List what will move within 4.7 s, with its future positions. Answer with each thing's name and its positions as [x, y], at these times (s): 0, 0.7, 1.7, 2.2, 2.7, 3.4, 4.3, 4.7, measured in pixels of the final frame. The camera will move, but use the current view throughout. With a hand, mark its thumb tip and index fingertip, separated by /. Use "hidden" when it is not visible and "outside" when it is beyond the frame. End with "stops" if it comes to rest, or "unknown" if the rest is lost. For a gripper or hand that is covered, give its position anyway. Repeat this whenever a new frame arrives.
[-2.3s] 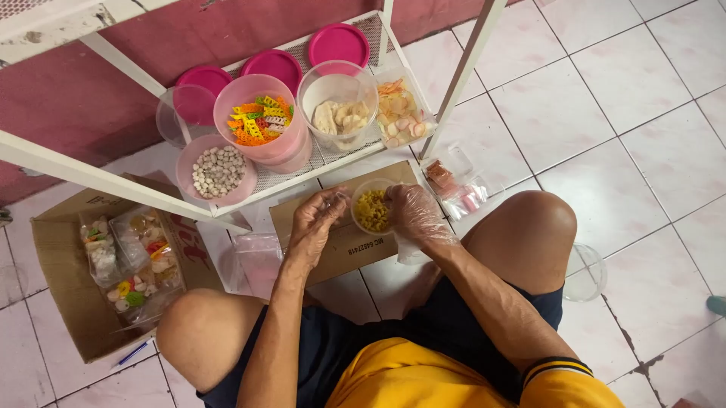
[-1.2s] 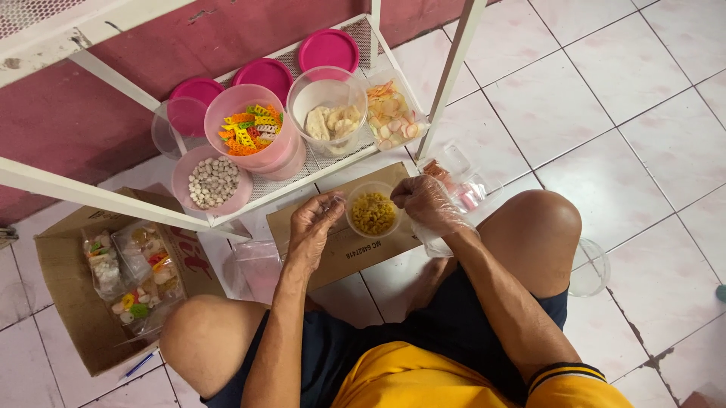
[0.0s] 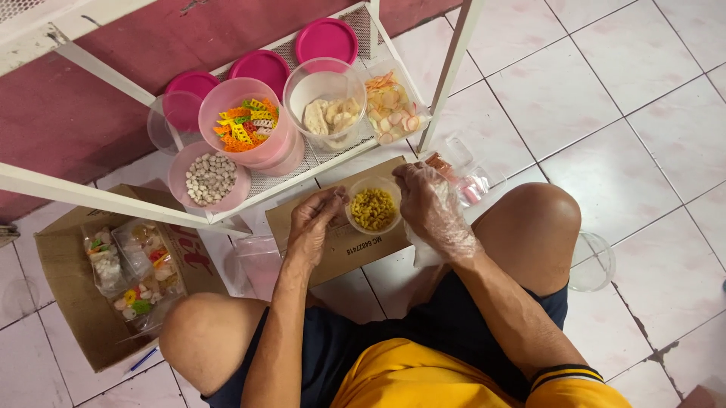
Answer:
clear plastic spoon: [391, 189] [371, 201] [379, 200] [371, 205] [376, 204] [375, 204] stops
right hand: [396, 181]/[393, 179] [374, 196]/[371, 200] [391, 202]/[385, 202] [379, 214]/[374, 214] [381, 203]/[377, 204] [384, 214]/[378, 210] [381, 205]/[376, 206] [376, 206]/[370, 209]

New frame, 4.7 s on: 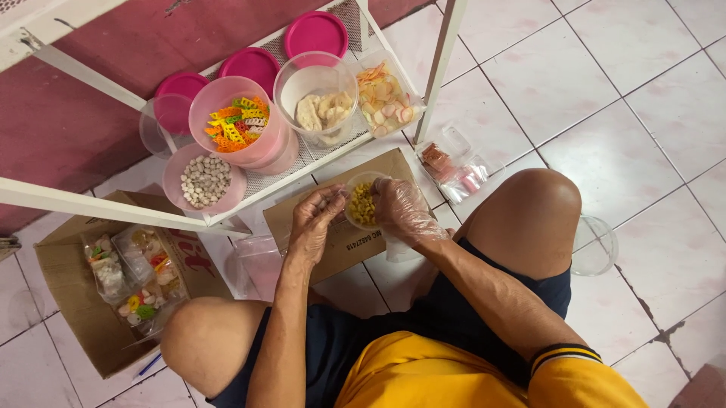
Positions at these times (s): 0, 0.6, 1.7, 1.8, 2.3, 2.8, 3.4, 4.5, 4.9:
clear plastic spoon: [370, 194] [377, 197] [373, 193] [372, 193] [371, 195] [372, 194] [384, 184] [385, 180] [368, 189]
left hand: [343, 197]/[342, 183] [342, 196]/[341, 184] [343, 197]/[341, 184] [343, 197]/[341, 184] [343, 196]/[341, 182] [344, 196]/[342, 183] [353, 203]/[347, 183] [355, 201]/[340, 197] [358, 199]/[340, 201]
right hand: [374, 200]/[368, 204] [382, 199]/[376, 196] [375, 188]/[379, 193] [379, 194]/[377, 193] [374, 196]/[370, 200] [379, 192]/[374, 193] [388, 183]/[386, 179] [386, 174]/[386, 168] [367, 185]/[367, 186]

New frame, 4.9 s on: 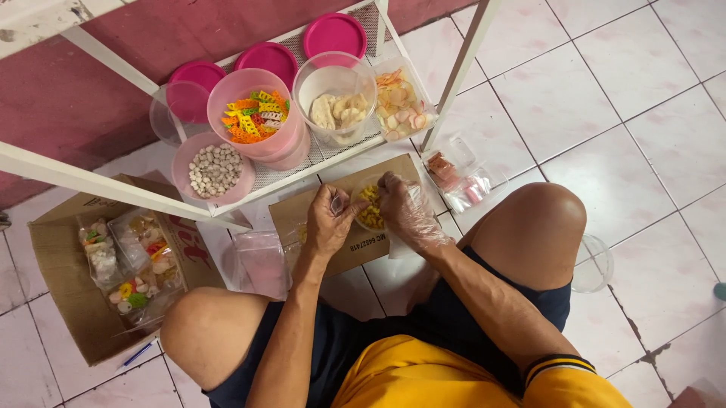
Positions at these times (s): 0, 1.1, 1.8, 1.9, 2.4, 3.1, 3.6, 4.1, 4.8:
left hand: [369, 201]/[350, 201] [357, 196]/[342, 197] [368, 203]/[350, 203] [371, 205]/[352, 202] [378, 210]/[354, 201] [374, 209]/[361, 192] [350, 192]/[340, 172] [347, 193]/[342, 170] [352, 196]/[340, 179]
right hand: [376, 188]/[376, 189] [396, 190]/[395, 177] [404, 173]/[409, 168] [398, 174]/[404, 169] [392, 179]/[389, 169] [385, 181]/[385, 177] [395, 177]/[392, 175] [383, 186]/[382, 187] [385, 181]/[386, 184]

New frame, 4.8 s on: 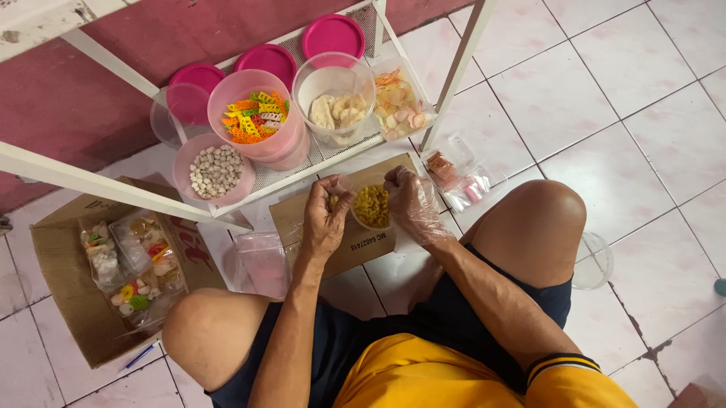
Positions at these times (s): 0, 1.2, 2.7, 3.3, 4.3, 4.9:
left hand: [350, 194]/[339, 178] [351, 194]/[339, 178] [361, 195]/[345, 180] [356, 195]/[344, 179] [361, 198]/[346, 180] [364, 198]/[346, 182]
right hand: [384, 180]/[385, 183] [395, 184]/[398, 176] [395, 176]/[399, 173] [377, 187]/[375, 188] [412, 164]/[412, 155] [399, 164]/[394, 164]

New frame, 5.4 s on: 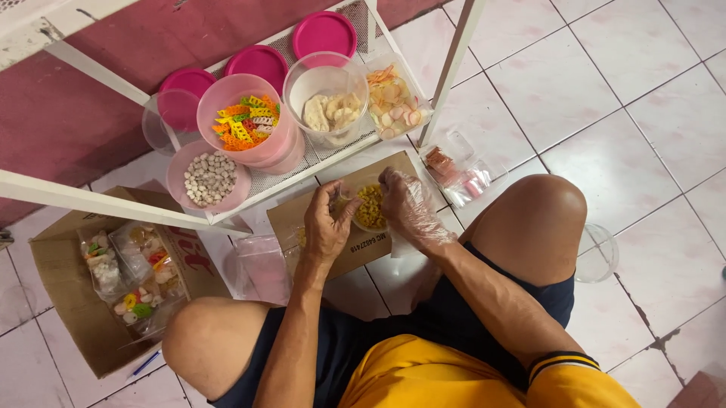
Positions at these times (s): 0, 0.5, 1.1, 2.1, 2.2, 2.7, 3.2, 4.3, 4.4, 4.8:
right hand: [380, 188]/[380, 189] [373, 185]/[373, 190] [381, 183]/[379, 185] [375, 191]/[373, 191] [379, 189]/[377, 187] [396, 181]/[393, 175] [392, 167]/[391, 162] [373, 185]/[373, 184] [373, 185]/[373, 183] [388, 186]/[383, 185]

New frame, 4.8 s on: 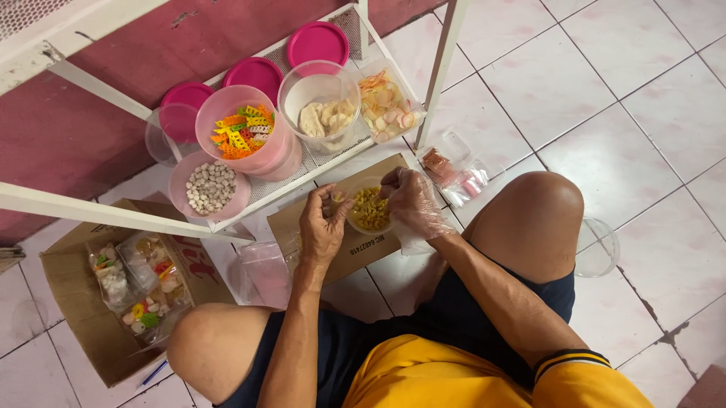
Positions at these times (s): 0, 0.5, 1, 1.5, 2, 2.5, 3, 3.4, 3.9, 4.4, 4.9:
clear plastic spoon: [379, 195] [372, 194] [377, 191] [371, 194] [374, 193] [380, 193] [382, 191] [375, 192] [370, 194] [377, 192] [391, 182]
right hand: [383, 187]/[379, 186] [373, 189]/[372, 191] [379, 182]/[380, 182] [371, 189]/[370, 191] [375, 188]/[374, 186] [380, 197]/[377, 182] [385, 182]/[383, 177] [377, 183]/[375, 182] [371, 189]/[369, 188] [378, 189]/[375, 186] [401, 169]/[399, 161]

